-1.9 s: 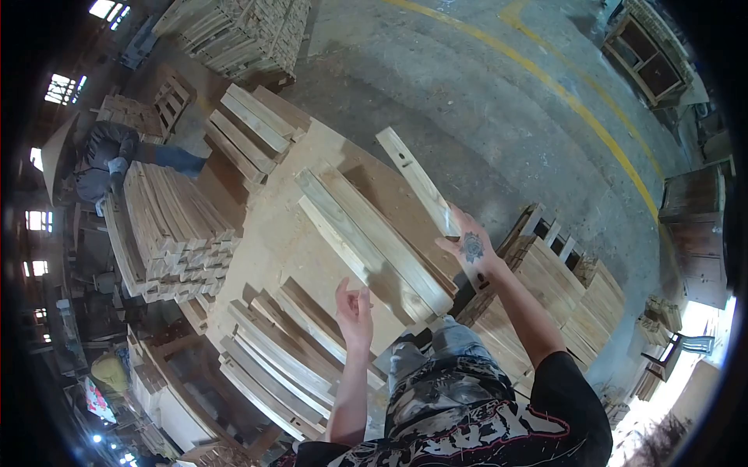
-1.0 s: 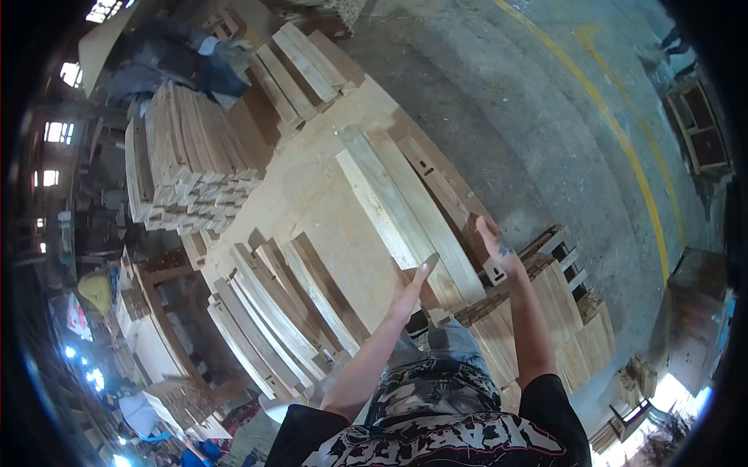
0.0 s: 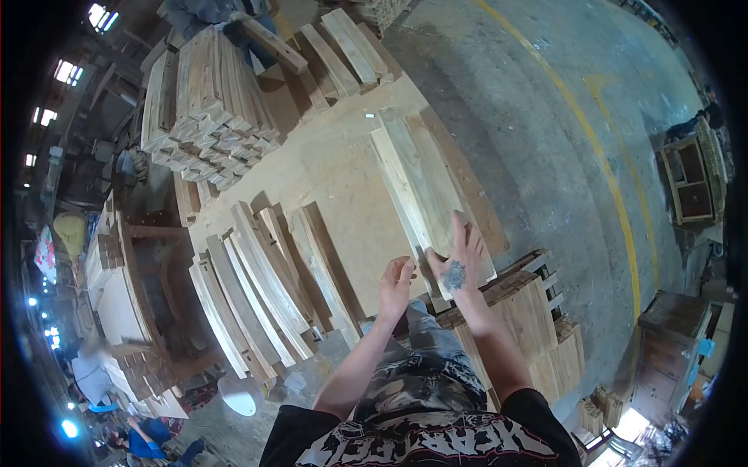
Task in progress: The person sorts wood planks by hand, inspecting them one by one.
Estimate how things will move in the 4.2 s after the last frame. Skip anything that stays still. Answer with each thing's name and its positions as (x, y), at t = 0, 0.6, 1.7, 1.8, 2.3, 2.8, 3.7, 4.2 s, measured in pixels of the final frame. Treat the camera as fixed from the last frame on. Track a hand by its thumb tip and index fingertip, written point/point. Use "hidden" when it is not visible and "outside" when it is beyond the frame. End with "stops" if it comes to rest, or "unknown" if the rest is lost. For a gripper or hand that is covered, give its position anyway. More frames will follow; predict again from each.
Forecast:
left hand: (409, 262)/(408, 260) (260, 319)/(251, 317) (226, 324)/(210, 314) (240, 320)/(224, 306) (359, 343)/(356, 331) (318, 356)/(322, 351) (322, 401)/(323, 400) (371, 402)/(363, 398)
right hand: (434, 251)/(459, 212) (411, 277)/(424, 250) (377, 368)/(385, 365) (400, 395)/(404, 396) (455, 383)/(443, 381) (388, 419)/(391, 417) (345, 453)/(346, 451) (362, 445)/(360, 444)

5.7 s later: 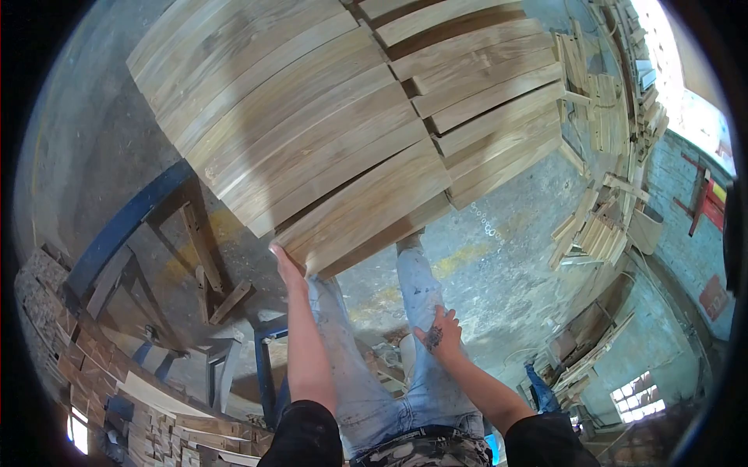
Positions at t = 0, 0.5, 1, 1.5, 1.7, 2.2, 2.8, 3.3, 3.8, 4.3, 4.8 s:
bundle of wooden planks: (365, 208) (366, 213) (365, 216) (340, 225) (322, 235) (315, 238) (313, 243) (347, 308) (284, 418) (159, 392) (147, 377)
left hand: (272, 245)/(285, 243) (270, 238)/(294, 234) (271, 237)/(298, 242) (246, 240)/(268, 248) (234, 248)/(256, 253) (219, 259)/(240, 263) (221, 250)/(241, 245) (237, 304)/(260, 298) (165, 432)/(183, 412) (128, 424)/(132, 414) (153, 428)/(168, 414)
right hand: (417, 331)/(440, 309) (409, 334)/(434, 310) (403, 334)/(426, 310) (395, 337)/(418, 316) (400, 324)/(423, 309) (393, 178)/(397, 178) (388, 177)/(388, 182) (461, 262)/(436, 262) (437, 417)/(387, 388) (178, 405)/(188, 386) (134, 397)/(154, 375)

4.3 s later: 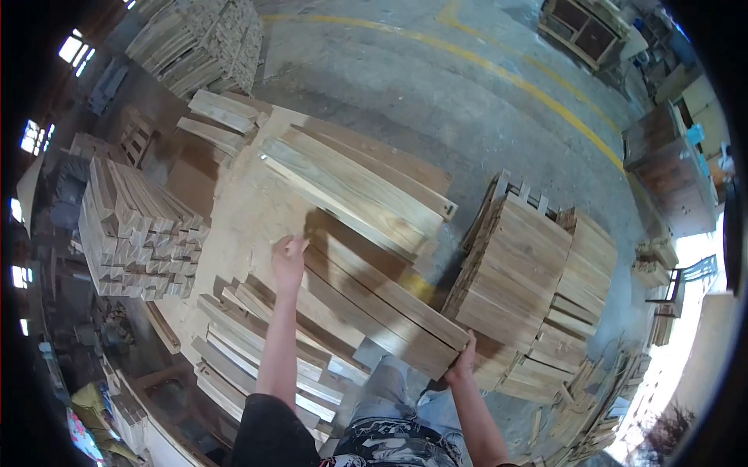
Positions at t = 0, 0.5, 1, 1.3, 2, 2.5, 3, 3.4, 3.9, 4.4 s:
pale wooden plank with slots: (380, 167) (380, 167) (380, 167) (369, 162) (366, 152) stops
bundle of wooden planks: (380, 294) (334, 262) (329, 252) (324, 235) (338, 226) stops
whitish wooden plank with slots: hidden hidden hidden hidden (309, 250) (315, 250) (301, 278) (298, 319) (311, 303) (318, 300)
left hand: (305, 243)/(296, 243) (332, 288)/(315, 293) (341, 275)/(313, 285) (343, 252)/(315, 267) (340, 309)/(328, 314) (343, 341)/(341, 343) (342, 321)/(342, 321) (338, 359)/(376, 347) (365, 369)/(360, 382) (346, 378)/(369, 366)
right hand: (471, 332)/(448, 329) (419, 285)/(409, 293) (462, 190)/(456, 191) (408, 168)/(403, 170) (467, 209)/(464, 208) (390, 300)/(392, 315) (370, 337)/(376, 341) (337, 332)/(335, 353) (357, 346)/(369, 319) (377, 351)/(380, 318)

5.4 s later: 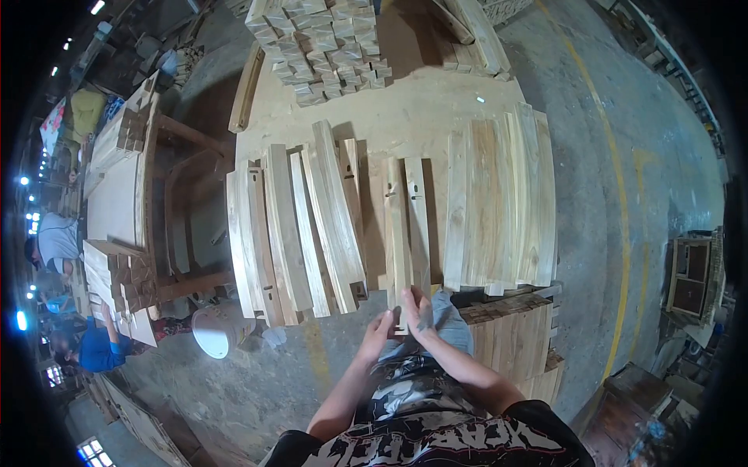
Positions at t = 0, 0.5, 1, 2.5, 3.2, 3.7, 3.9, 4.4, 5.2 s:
whitish wooden plank with slots: (418, 233) (418, 233) (421, 237) (420, 238) (443, 231) (445, 226) (445, 226) (445, 226) (439, 232)
tan wooden plank with slots: (397, 243) (393, 231) (371, 222) (361, 219) stops
yellowish grooved wooden plank: (513, 201) (513, 201) (513, 201) (513, 201) (513, 201) (513, 201) (514, 195) (494, 191) (435, 242)
left hand: (389, 311)/(400, 314) (400, 304)/(382, 301) (378, 286)/(392, 282) (351, 243)/(322, 225) (444, 263)/(425, 236) (481, 272)/(472, 255) (522, 265)/(508, 256) (478, 246)/(471, 252) (428, 295)/(438, 299)
right hand: (405, 289)/(402, 288) (433, 306)/(442, 295) (428, 302)/(434, 292) (423, 300)/(431, 295) (537, 281)/(556, 269) (517, 269)/(553, 239) (519, 271)/(549, 241) (511, 280)/(540, 250) (444, 289)/(445, 276)

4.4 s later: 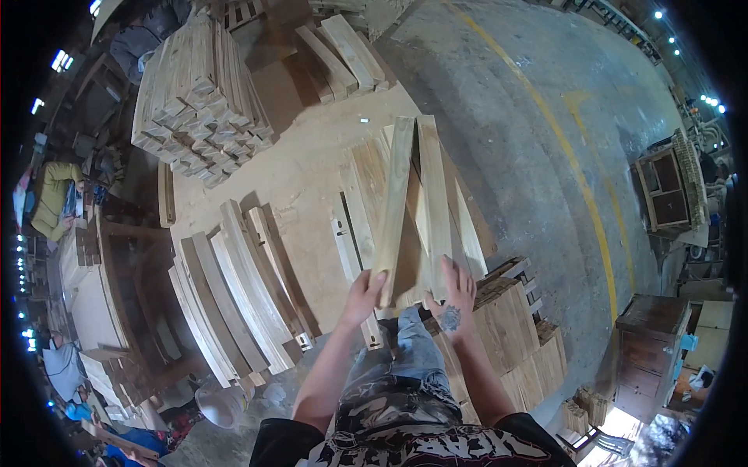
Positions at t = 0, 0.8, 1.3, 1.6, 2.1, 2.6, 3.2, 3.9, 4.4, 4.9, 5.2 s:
whitish wooden plank with slots: (351, 263) (354, 267) (355, 270) (359, 270) (355, 274) (353, 274) (349, 277) (346, 277) (330, 279) (262, 322) (211, 412)
yellowish grooved wooden plank: (393, 210) (347, 280) (324, 281) (328, 279) (323, 286) (327, 284) (328, 285) (321, 287) (309, 279) (242, 341) (206, 435)
left hand: (381, 275)/(383, 279) (353, 332)/(367, 332) (326, 326)/(340, 340) (326, 332)/(342, 340) (318, 337)/(340, 339) (323, 335)/(346, 340) (327, 337)/(347, 333) (335, 331)/(322, 329) (330, 297)/(304, 283) (235, 367)/(251, 339) (205, 445)/(202, 420)
right hand: (428, 296)/(446, 258) (364, 323)/(365, 309) (371, 340)/(375, 342) (381, 326)/(380, 328) (378, 332)/(367, 339) (368, 338)/(370, 339) (374, 333)/(367, 340) (378, 329)/(365, 342) (372, 342)/(357, 349) (437, 323)/(434, 320) (454, 322)/(457, 323)

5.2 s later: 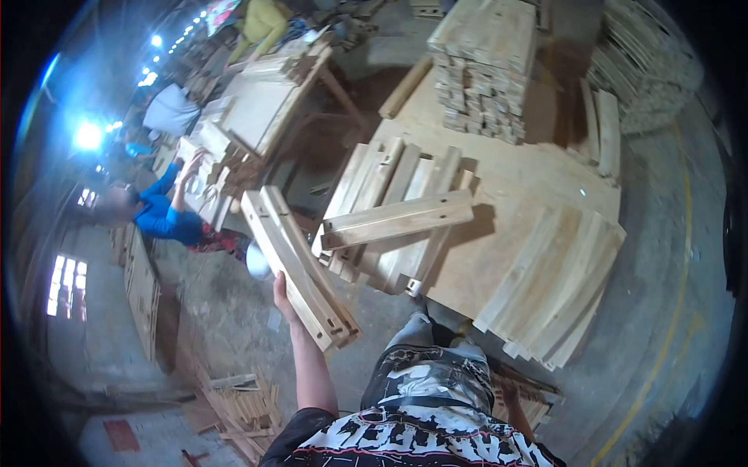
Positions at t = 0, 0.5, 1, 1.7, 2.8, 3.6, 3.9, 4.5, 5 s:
whitish wooden plank with slots: (309, 259) (233, 222) (215, 166) hidden hidden hidden hidden hidden hidden
yellowish grooved wooden plank: (289, 269) (221, 229) (204, 166) hidden hidden hidden hidden hidden hidden
pale curved wooden plank: (580, 294) (580, 294) (580, 294) (580, 294) (580, 294) (580, 294) (580, 294) (580, 294) (554, 314)
wooden plank with oval holes: (395, 214) (395, 214) (395, 214) (400, 207) (459, 266) stops
wooden plank with oval holes: (400, 229) (400, 229) (400, 229) (402, 221) (478, 275) (484, 280) (485, 280) (502, 269) (502, 269)
left hand: (277, 273)/(297, 256) (215, 226)/(227, 216) (209, 156)/(210, 162) (374, 243)/(378, 204) (439, 313)/(436, 314) (428, 257)/(418, 236) (428, 260)/(421, 236) (491, 323)/(494, 313) (522, 297)/(545, 284)
right hand: (500, 380)/(498, 384) (456, 352)/(456, 353) (415, 358)/(423, 358) (437, 369)/(440, 370) (456, 319)/(451, 323) (459, 324)/(456, 327) (463, 328)/(460, 329) (535, 363)/(547, 365) (503, 375)/(521, 360)

